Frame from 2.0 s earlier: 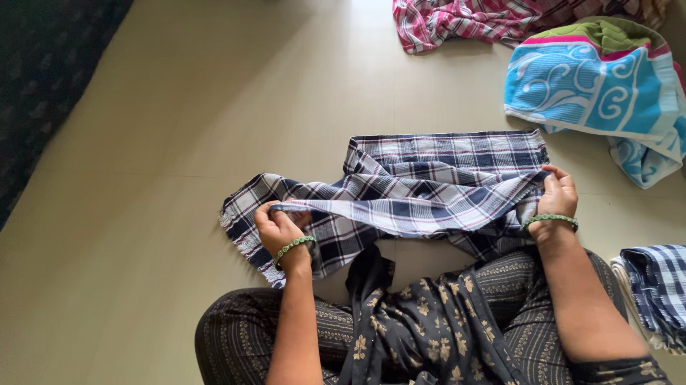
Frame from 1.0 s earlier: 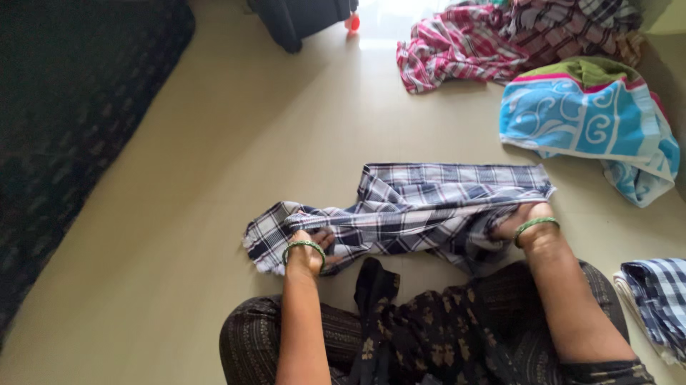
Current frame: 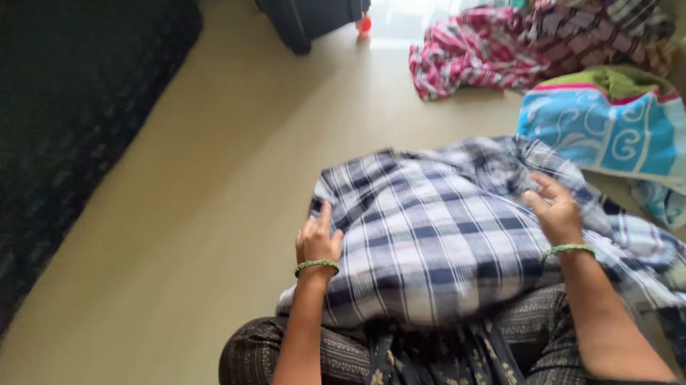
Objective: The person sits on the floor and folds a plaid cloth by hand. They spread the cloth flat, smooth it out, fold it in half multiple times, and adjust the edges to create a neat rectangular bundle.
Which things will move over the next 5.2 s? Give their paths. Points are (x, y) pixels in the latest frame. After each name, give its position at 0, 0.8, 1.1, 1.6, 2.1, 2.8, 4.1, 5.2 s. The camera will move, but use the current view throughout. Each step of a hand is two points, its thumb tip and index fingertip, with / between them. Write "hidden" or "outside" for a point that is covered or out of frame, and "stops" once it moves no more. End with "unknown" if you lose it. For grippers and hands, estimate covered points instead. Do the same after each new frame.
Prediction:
navy and white plaid cloth with purple stripes: (450, 230) (446, 224) (453, 224) (449, 230) (440, 232) (422, 214) (446, 193) (442, 198)
left hand: (342, 229)/(326, 198) (347, 283)/(328, 260) (367, 296)/(346, 290) (345, 246)/(328, 232) (334, 221)/(308, 204) (330, 173)/(320, 156) (316, 303)/(310, 299) (328, 290)/(314, 237)
right hand: (526, 192)/(533, 173) (470, 259)/(470, 239) (463, 269)/(462, 268) (487, 237)/(503, 221) (495, 204)/(522, 189) (497, 162)/(514, 151) (373, 326)/(368, 347) (373, 297)/(366, 290)

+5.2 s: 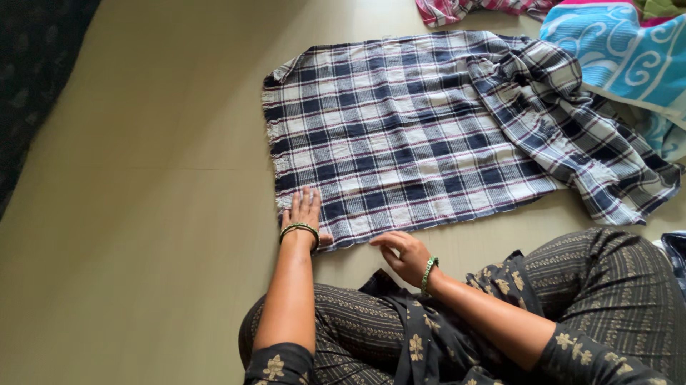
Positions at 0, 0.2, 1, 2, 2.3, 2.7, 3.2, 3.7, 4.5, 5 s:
left hand: (329, 242)/(313, 188) (332, 246)/(307, 187) (328, 252)/(301, 185) (324, 230)/(339, 212) (407, 263)/(388, 251) (471, 307)/(447, 285) (496, 305)/(473, 266) (462, 305)/(458, 279) (481, 285)/(478, 266) (471, 290)/(454, 275)
right hand: (380, 248)/(373, 241) (346, 230)/(339, 210) (530, 182)/(547, 165) (483, 235)/(481, 226) (468, 272)/(486, 280) (489, 293)/(517, 267) (645, 322)/(606, 265) outside/(648, 362) (484, 144)/(477, 108) (502, 203)/(491, 181)

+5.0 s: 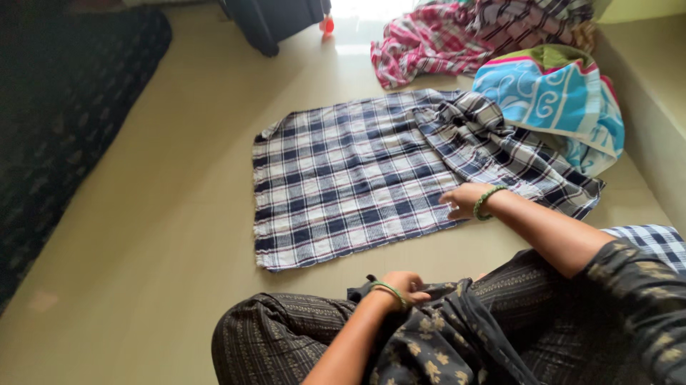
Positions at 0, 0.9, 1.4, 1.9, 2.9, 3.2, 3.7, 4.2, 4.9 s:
left hand: (433, 298)/(420, 290) (322, 221)/(318, 202) (335, 217)/(332, 196) (336, 231)/(331, 209) (278, 246)/(274, 230) (277, 253)/(272, 238) (292, 264)/(267, 251) (303, 223)/(290, 205) (279, 190)/(261, 176)
right hand: (452, 219)/(442, 202) (450, 217)/(446, 204) (405, 236)/(399, 216) (408, 239)/(402, 220) (304, 240)/(310, 215) (408, 215)/(420, 186) (447, 222)/(453, 186) (432, 200)/(441, 186) (393, 179)/(402, 161)

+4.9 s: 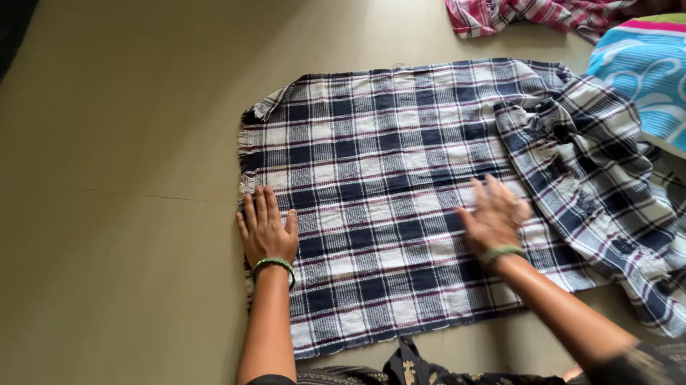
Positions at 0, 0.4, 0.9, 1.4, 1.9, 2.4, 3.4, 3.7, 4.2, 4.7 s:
navy and white plaid cloth with purple stripes: (450, 198) (450, 198) (456, 208) (455, 211) (453, 208) (453, 208) (453, 208) (444, 204) (405, 173) (405, 173)
left hand: (292, 211)/(266, 187) (290, 220)/(263, 196) (289, 219)/(262, 195) (289, 223)/(262, 198) (289, 226)/(264, 199) (289, 226)/(268, 199) (313, 202)/(301, 178) (298, 125)/(286, 125) (289, 125)/(268, 98) (277, 137)/(256, 107)
right hand: (460, 209)/(477, 181) (294, 225)/(306, 189) (477, 172)/(500, 143) (485, 172)/(510, 144) (487, 181)/(512, 152) (487, 182)/(514, 153) (385, 198)/(404, 167) (390, 199)/(408, 167) (395, 197)/(410, 164) (285, 137)/(291, 104)

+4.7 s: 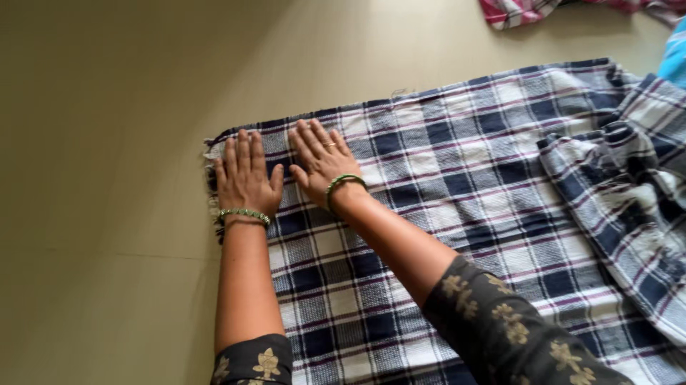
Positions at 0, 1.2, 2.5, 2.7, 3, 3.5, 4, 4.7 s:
left hand: (279, 165)/(252, 133) (277, 155)/(252, 123) (272, 134)/(248, 105) (277, 131)/(253, 102) (279, 129)/(255, 99) (276, 129)/(253, 99) (266, 124)/(244, 94) (324, 340)/(309, 295)
right hand: (288, 168)/(292, 127) (506, 102)/(536, 67) (499, 81)/(531, 46) (502, 81)/(535, 45) (508, 79)/(542, 45) (510, 75)/(545, 39) (503, 76)/(536, 42) (565, 380)/(532, 319)

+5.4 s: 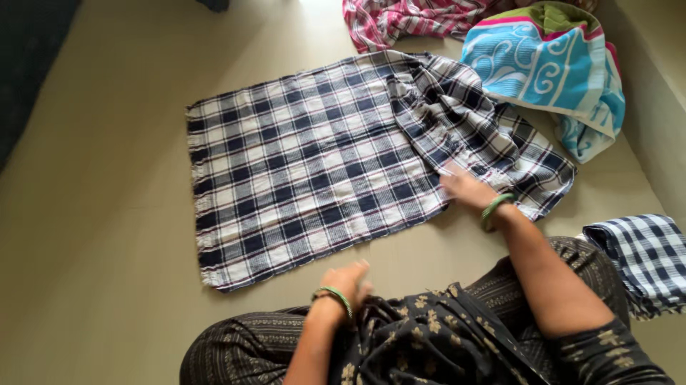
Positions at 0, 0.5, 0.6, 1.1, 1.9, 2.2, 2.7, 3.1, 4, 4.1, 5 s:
navy and white plaid cloth with purple stripes: (359, 166) (370, 161) (370, 163) (337, 187) (331, 187) (312, 195) (298, 220) (288, 221) (291, 102) (280, 54) (358, 181)
left hand: (366, 287)/(364, 266) (363, 278)/(366, 256) (365, 274)/(374, 251) (367, 249)/(347, 218) (344, 234)/(348, 228) (294, 229)/(298, 220) (208, 241)/(215, 234) (112, 287)/(107, 278) (37, 78)/outside (14, 28)/outside (290, 183)/(289, 173)
right hand: (446, 184)/(445, 172) (427, 203)/(426, 204) (417, 199)/(420, 200) (372, 247)/(371, 233) (399, 210)/(397, 201) (463, 159)/(451, 150) (399, 229)/(380, 215) (422, 207)/(423, 204) outside outside (394, 213)/(389, 192)

